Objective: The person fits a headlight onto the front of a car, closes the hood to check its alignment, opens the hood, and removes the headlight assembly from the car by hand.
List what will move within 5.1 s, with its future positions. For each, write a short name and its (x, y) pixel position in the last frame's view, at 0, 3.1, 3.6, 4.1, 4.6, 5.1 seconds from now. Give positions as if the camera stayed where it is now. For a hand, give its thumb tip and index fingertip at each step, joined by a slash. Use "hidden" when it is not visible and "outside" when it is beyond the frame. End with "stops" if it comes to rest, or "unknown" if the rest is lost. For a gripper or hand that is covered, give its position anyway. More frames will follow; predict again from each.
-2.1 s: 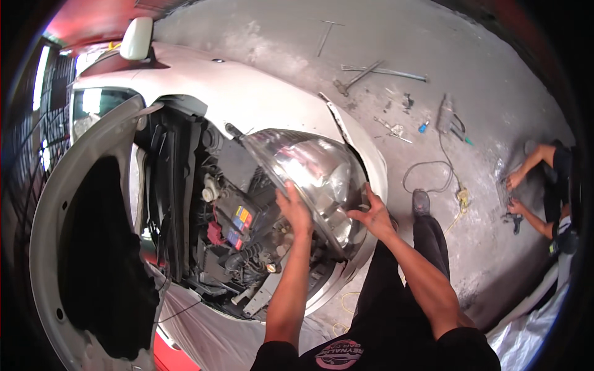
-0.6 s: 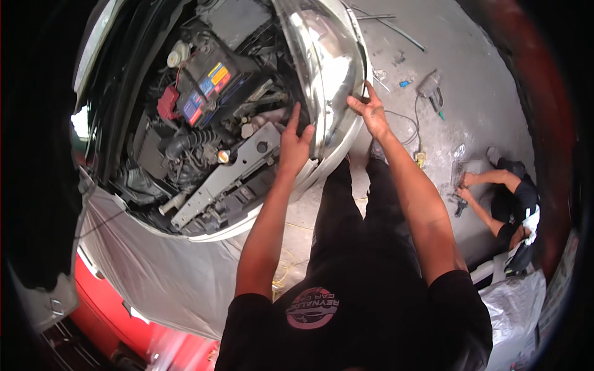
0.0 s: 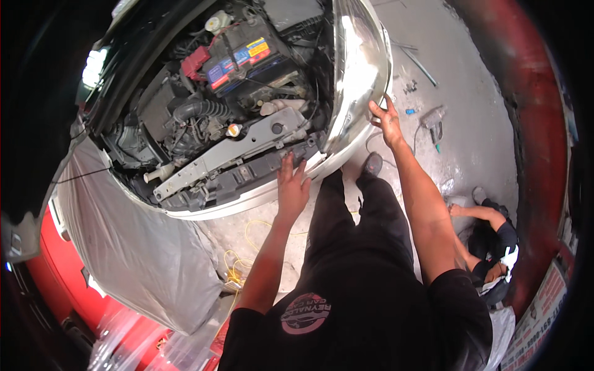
white car hood: (37, 139) (150, 131) (223, 83) stops
left hand: (306, 179)/(302, 162) (142, 233)/(136, 206) (198, 198)/(209, 190) (194, 187)/(210, 182) (203, 187)/(223, 187) (206, 188)/(220, 191)
right hand: (369, 103)/(385, 97) (96, 266)/(86, 267) (233, 204)/(225, 194) (266, 188)/(265, 169) (274, 187)/(276, 163) (273, 181)/(275, 160)

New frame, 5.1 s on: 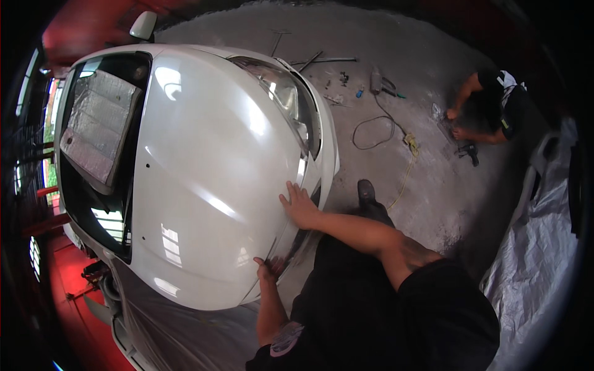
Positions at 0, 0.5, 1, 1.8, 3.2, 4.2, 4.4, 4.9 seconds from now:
white car hood: (221, 181) (219, 177) (219, 178) (220, 182) (215, 180) (208, 201) (210, 209) (206, 224)
left hand: (253, 257)/(269, 258) (255, 257)/(272, 259) (255, 256)/(271, 258) (254, 256)/(271, 259) (255, 254)/(272, 256) (260, 255)/(277, 254) (263, 242)/(279, 242) (265, 235)/(283, 235)
right hand: (292, 209)/(282, 194) (294, 211)/(285, 196) (293, 210)/(285, 195) (290, 210)/(284, 193) (296, 208)/(285, 192) (304, 205)/(290, 187) (311, 196)/(294, 176) (301, 199)/(284, 180)

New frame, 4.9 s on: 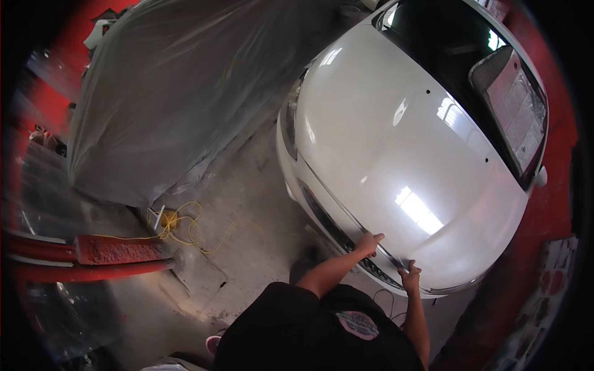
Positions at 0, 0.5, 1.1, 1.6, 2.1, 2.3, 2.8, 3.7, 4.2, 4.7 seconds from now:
white car hood: (404, 162) (404, 162) (426, 194) (418, 179) (414, 171) (413, 174) (416, 178) (420, 176) (461, 222) (459, 220)
left hand: (384, 232)/(374, 247) (389, 241)/(381, 252) (371, 225)/(360, 236) (365, 210)/(352, 223) (366, 211)/(357, 219) (365, 214)/(356, 222) (373, 220)/(357, 224) (369, 222)/(351, 226) (458, 269)/(469, 265) (456, 270)/(468, 267)
right hand: (397, 271)/(413, 259) (391, 279)/(405, 262) (395, 304)/(404, 303) (420, 284)/(416, 285) (421, 278)/(414, 280) (421, 280)/(414, 281) (420, 280)/(414, 281) (418, 277)/(414, 281) (421, 279)/(417, 282) (425, 282)/(416, 285)

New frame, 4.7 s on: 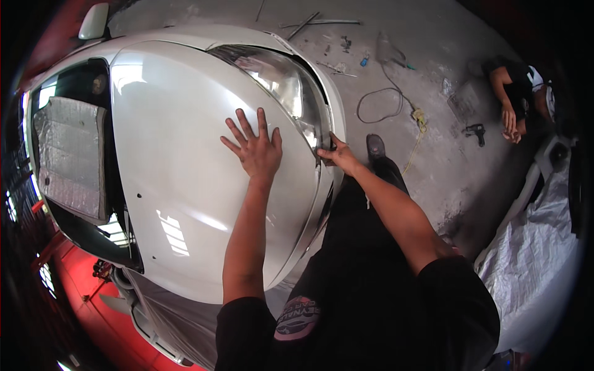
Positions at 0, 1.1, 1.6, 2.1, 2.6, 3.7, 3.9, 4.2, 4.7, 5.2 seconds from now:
clear headlight assembly: (288, 90) (288, 88) (295, 95) (291, 93) (292, 95) (296, 113) stops
white car hood: (213, 176) (213, 169) (218, 180) (220, 181) (220, 181) (220, 199) (221, 200) (217, 199) (224, 220) (219, 216)
left hand: (276, 130)/(261, 109) (280, 130)/(264, 109) (273, 130)/(258, 109) (290, 173)/(273, 159) (318, 249)/(319, 247) (259, 260)/(267, 247) (260, 259)/(267, 245) (260, 263)/(269, 247) (267, 273)/(281, 259) (268, 274)/(277, 261)
right hand: (317, 152)/(330, 133) (321, 152)/(333, 136) (314, 151)/(329, 132) (315, 150)/(324, 136) (316, 150)/(324, 136) (319, 182)/(321, 165) (316, 192)/(318, 175) (303, 229)/(299, 218) (289, 264)/(284, 258) (290, 264)/(286, 260)

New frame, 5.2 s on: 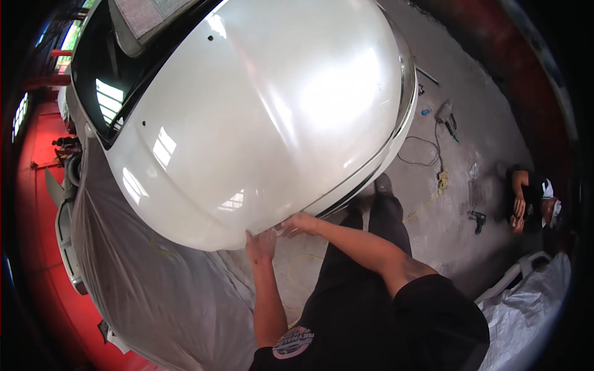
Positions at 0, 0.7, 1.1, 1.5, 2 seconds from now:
white car hood: (265, 116) (252, 134) (227, 138) (215, 133) (214, 140)
right hand: (282, 229)/(276, 224) (275, 218)/(271, 215) (290, 204)/(286, 198) (275, 211)/(271, 206) (280, 221)/(276, 211)

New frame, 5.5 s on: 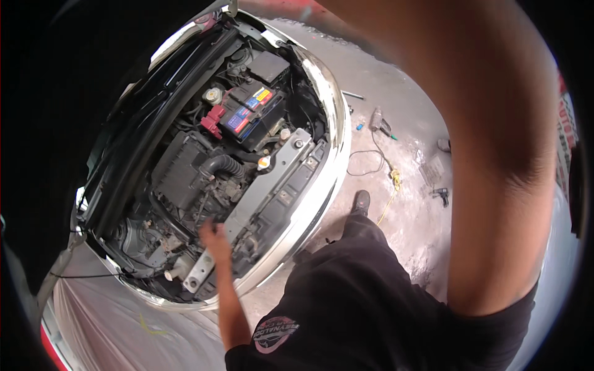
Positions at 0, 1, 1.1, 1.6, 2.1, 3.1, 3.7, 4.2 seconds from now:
clear headlight assembly: (324, 100) (321, 104) (321, 103) (323, 107) (321, 108) (303, 109) (303, 112) (310, 102)
white car hood: (60, 130) (48, 174) stops
left hand: (218, 227)/(207, 220) (316, 166)/(305, 165) (318, 167)/(307, 165) (321, 169)/(312, 167) (318, 167)/(308, 164) (337, 124)/(304, 124) (337, 124)/(307, 119) (334, 116)/(307, 109)

